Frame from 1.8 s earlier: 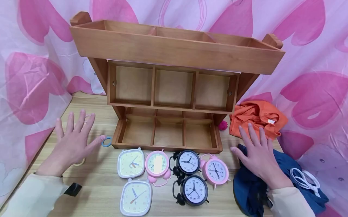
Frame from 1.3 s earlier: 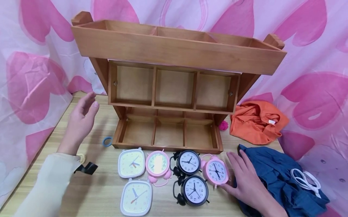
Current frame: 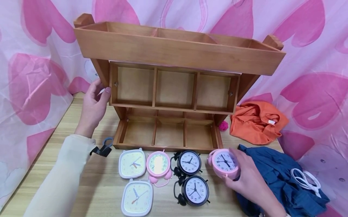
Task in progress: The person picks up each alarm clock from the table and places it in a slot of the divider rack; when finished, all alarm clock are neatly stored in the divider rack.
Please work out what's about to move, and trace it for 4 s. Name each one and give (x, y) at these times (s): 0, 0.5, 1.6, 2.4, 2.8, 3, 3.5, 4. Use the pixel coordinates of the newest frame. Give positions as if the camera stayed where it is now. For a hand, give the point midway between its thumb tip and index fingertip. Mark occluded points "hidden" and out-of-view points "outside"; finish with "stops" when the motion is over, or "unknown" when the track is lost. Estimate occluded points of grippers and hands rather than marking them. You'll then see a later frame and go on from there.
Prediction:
pink twin-bell alarm clock: (225, 163) (214, 137) (201, 137) stops
right hand: (227, 164) (217, 137) (205, 144) (200, 180) (194, 187) (194, 188) (195, 189) (194, 193)

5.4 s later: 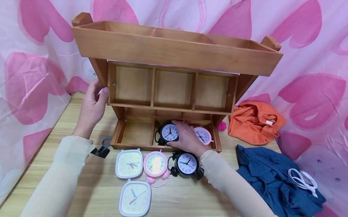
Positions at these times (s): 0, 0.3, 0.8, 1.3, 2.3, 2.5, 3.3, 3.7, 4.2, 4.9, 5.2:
black twin-bell alarm clock: (187, 164) (187, 164) (187, 164) (187, 164) (187, 163) (187, 163) (187, 149) (167, 135) (147, 130) (135, 129) (137, 130)
right hand: (170, 132) (170, 134) (185, 142) (198, 156) (190, 165) (188, 166) (189, 151) (167, 137) (147, 130) (135, 127) (138, 128)

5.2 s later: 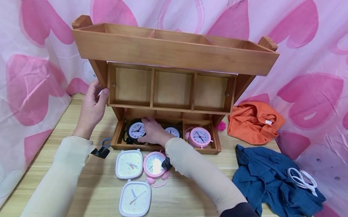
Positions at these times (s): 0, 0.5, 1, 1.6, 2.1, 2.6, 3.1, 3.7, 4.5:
pink twin-bell alarm clock: (155, 165) (155, 165) (155, 165) (155, 165) (155, 165) (162, 163) (203, 115) (218, 88) (211, 90)
right hand: (138, 129) (144, 132) (158, 152) (158, 166) (154, 166) (161, 165) (204, 117) (219, 89) (214, 98)

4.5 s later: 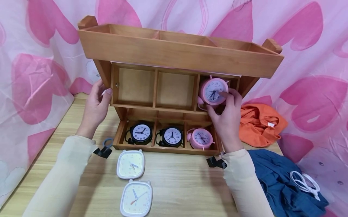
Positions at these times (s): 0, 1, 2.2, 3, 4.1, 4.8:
white square alarm clock: (136, 199) (136, 199) (141, 185) (175, 98) (172, 94) (173, 94)
right hand: (216, 99) (145, 183) (142, 186) (177, 99) (175, 97) (140, 157)

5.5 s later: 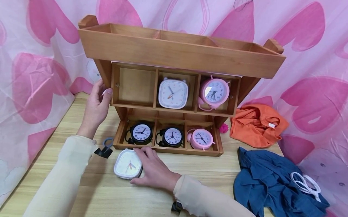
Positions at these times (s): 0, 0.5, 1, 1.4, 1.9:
white square alarm clock: (128, 165) (125, 166) (127, 169) (134, 140) (132, 94)
right hand: (131, 166) (128, 166) (130, 169) (137, 144) (136, 102)

